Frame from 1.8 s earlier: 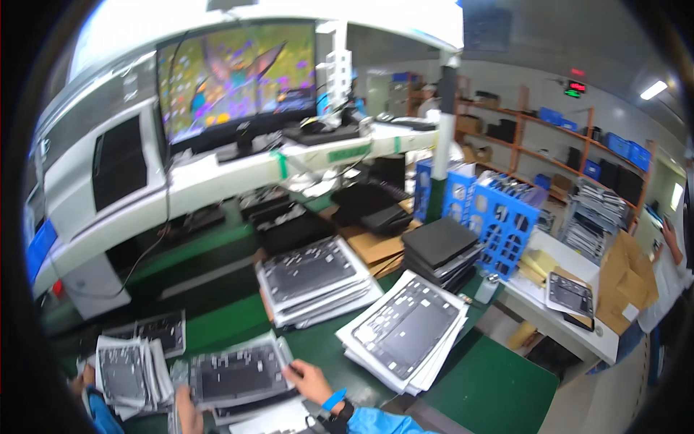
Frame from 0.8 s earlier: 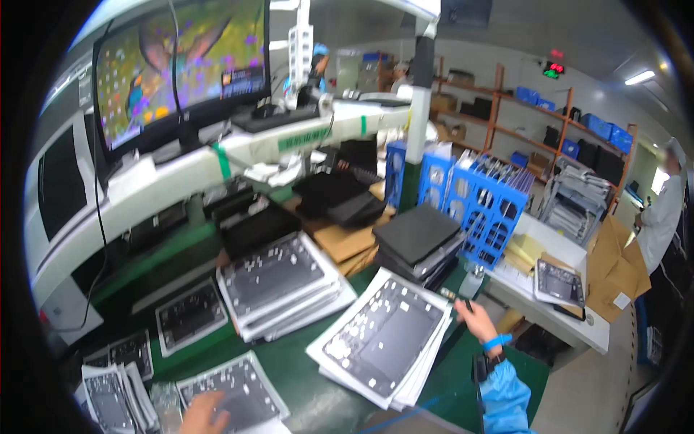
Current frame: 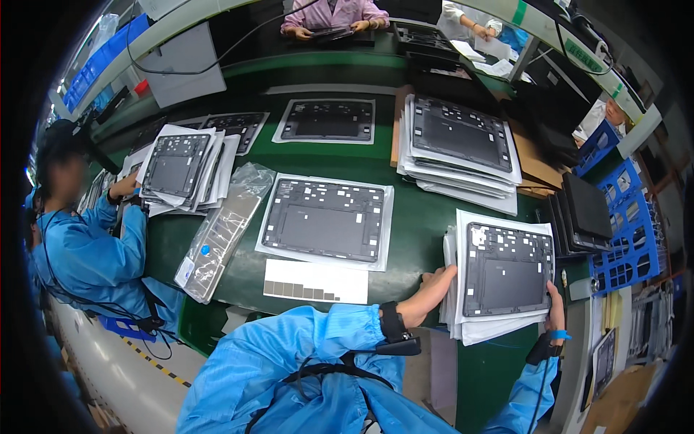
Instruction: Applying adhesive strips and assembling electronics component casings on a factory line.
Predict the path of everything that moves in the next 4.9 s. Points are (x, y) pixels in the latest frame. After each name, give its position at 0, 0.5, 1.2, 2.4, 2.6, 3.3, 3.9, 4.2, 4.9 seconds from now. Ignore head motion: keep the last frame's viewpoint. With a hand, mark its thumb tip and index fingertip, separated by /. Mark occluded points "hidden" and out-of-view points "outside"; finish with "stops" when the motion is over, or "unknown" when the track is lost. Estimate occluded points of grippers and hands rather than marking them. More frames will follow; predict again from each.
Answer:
dark tablet casing on white liner: (506, 269) (509, 251) (505, 246) stops
stack of tablet casings with white liners: (500, 277) (501, 259) (497, 255) stops
black tweezers: hidden hidden (394, 311) (379, 304) (378, 304) (418, 255) (417, 213) (403, 219) (402, 210)
left hand: (453, 267)/(459, 275) (431, 275)/(440, 267) (327, 322)/(334, 301) (331, 330)/(345, 307) (331, 329)/(343, 307) (328, 300)/(341, 269) (332, 250)/(340, 227) (346, 230)/(356, 213) (351, 227)/(361, 207)
right hand: (552, 280)/(540, 284) (551, 270)/(541, 272) (378, 308)/(383, 307) (369, 296)/(372, 299) (367, 297)/(371, 299) (410, 245)/(411, 249) (409, 204)/(410, 211) (394, 212)/(397, 216) (392, 203)/(395, 208)

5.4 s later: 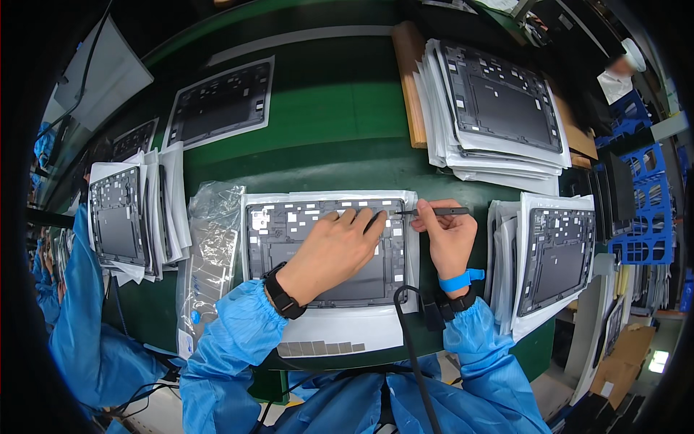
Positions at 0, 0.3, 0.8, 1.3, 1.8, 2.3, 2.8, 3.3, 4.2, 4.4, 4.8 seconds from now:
dark tablet casing on white liner: (325, 252) (325, 252) (325, 252) (325, 252) (325, 252) (325, 248) (291, 176) (317, 77) (280, 72) stops
dark tablet casing on white liner: (557, 257) (557, 257) (557, 257) (557, 257) (557, 257) (557, 257) (557, 257) (557, 257) (502, 252) (428, 241) (316, 214)
stack of tablet casings with white liners: (544, 263) (544, 263) (544, 263) (544, 263) (544, 263) (544, 263) (544, 263) (544, 263) (492, 260) (422, 248) (318, 223)
black tweezers: (434, 212) (434, 211) (433, 211) (459, 220) (445, 258) hidden hidden hidden hidden hidden hidden
left hand: (372, 243)/(380, 215) (375, 243)/(382, 214) (373, 239)/(387, 212) (373, 240)/(392, 212) (254, 269)/(250, 257) (256, 265)/(249, 280) (208, 175)/(217, 176) (260, 88)/(247, 82) (433, 215)/(445, 225) (339, 203)/(368, 210) (224, 191)/(257, 194)
right hand: (420, 204)/(423, 208) (420, 203)/(423, 207) (420, 203)/(423, 208) (449, 207)/(445, 219) (433, 252)/(439, 248) (395, 233)/(390, 201) (412, 241)/(419, 209) (593, 322)/(584, 316) (539, 258)/(526, 251) (491, 249)/(478, 244) (407, 226)/(406, 215)

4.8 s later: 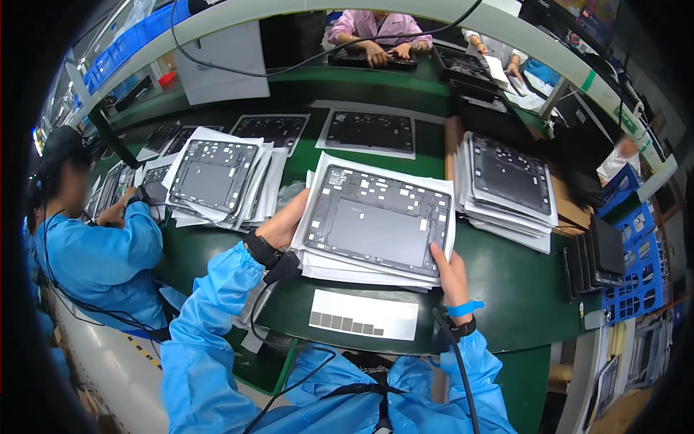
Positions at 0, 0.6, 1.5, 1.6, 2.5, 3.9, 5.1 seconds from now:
black tweezers: hidden (450, 332) (421, 328) (421, 328) (418, 329) (470, 206) (467, 204)
left hand: (319, 187)/(335, 201) (356, 349)/(362, 323) (377, 357)/(391, 334) (377, 357)/(392, 334) (375, 354)/(391, 334) (417, 239)/(432, 203) (424, 233)/(435, 203)
right hand: (432, 247)/(431, 247) (439, 328)/(439, 328) (413, 324)/(413, 323) (413, 325)/(413, 323) (408, 326)/(408, 324) (462, 199)/(461, 200) (460, 196)/(458, 200)

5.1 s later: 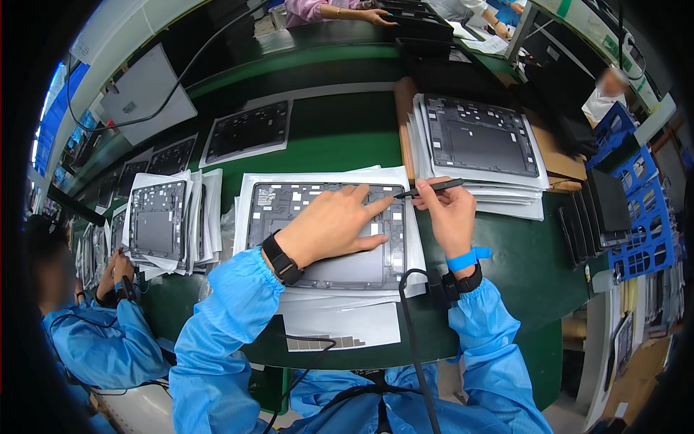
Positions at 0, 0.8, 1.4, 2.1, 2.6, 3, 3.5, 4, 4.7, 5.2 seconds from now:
dark tablet casing on white liner: (326, 235) (326, 235) (326, 235) (319, 226) (313, 226) (310, 229) (301, 104) (282, 118) (271, 141) (271, 141)
black tweezers: (430, 189) (447, 192) (429, 229) (409, 214) (408, 224) (406, 228) (404, 230) (379, 248) (444, 337) (407, 336)
left hand: (382, 238)/(390, 197) (381, 234)/(390, 196) (292, 226)/(288, 195) (249, 239)/(240, 240) (238, 231)/(232, 240) (226, 226)/(227, 230) (229, 117)/(239, 123) (239, 134)/(230, 128) (343, 376)/(347, 355) (361, 369)/(364, 343)
right hand: (420, 182)/(419, 186) (441, 181)/(439, 187) (405, 225)/(416, 225) (396, 213)/(407, 202) (397, 222)/(406, 212) (394, 231)/(404, 215) (381, 234)/(404, 212) (365, 250)/(385, 225) (419, 332)/(424, 334) (397, 334)/(400, 331)

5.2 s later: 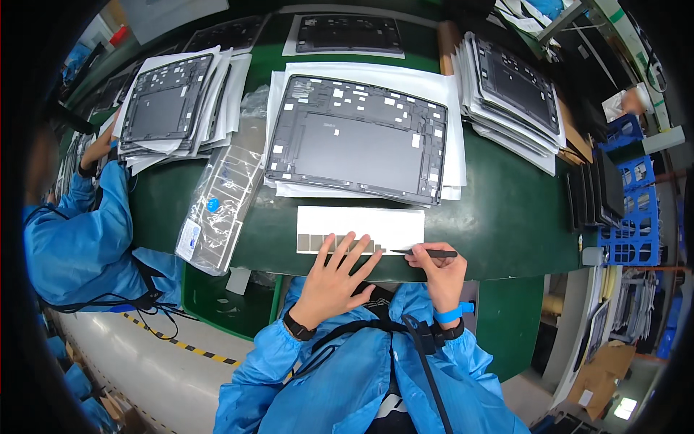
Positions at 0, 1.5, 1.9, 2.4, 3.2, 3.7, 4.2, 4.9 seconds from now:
dark tablet casing on white liner: (357, 138) (357, 138) (357, 138) (357, 138) (357, 138) (378, 124) (378, 86) (367, 47)
black tweezers: (426, 253) (466, 130) (464, 128) (464, 129) (455, 154) (459, 153) (464, 150) (472, 163)
left hand: (369, 287)/(381, 255) (407, 142)/(422, 119) (409, 140)/(421, 118) (409, 138)/(425, 118) (281, 126)/(267, 109) (282, 113)/(275, 116) (280, 60)/(289, 61) (318, 44)/(319, 43)
right hand: (416, 249)/(418, 247) (458, 120)/(458, 123) (456, 119)/(456, 123) (455, 120)/(455, 125) (444, 141)/(452, 146) (439, 145)/(441, 134) (450, 141)/(438, 132) (462, 147)/(446, 144)

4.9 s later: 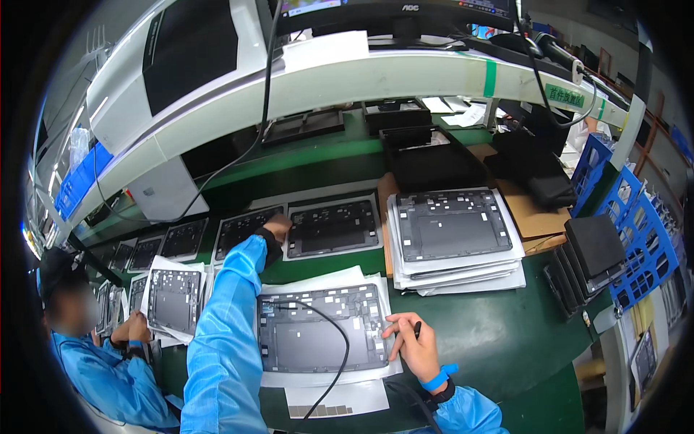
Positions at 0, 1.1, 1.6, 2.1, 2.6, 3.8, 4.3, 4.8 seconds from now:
dark tablet casing on white liner: (331, 226) (283, 253) stops
black tweezers: (416, 330) (393, 401) (390, 400) (405, 392) (406, 283) (403, 278) (422, 273) (395, 308)
left hand: (291, 233)/(292, 230) (358, 433)/(360, 410) (360, 433)/(360, 410) outside/(358, 411) (347, 332)/(355, 311) (355, 312)/(365, 293) (360, 310)/(369, 292) (286, 318)/(277, 307)
right hand: (402, 321)/(390, 321) (386, 398)/(388, 395) (383, 396)/(386, 395) (400, 387)/(401, 384) (400, 277)/(401, 277) (394, 275)/(398, 276) (413, 268)/(416, 274) (380, 313)/(397, 313)

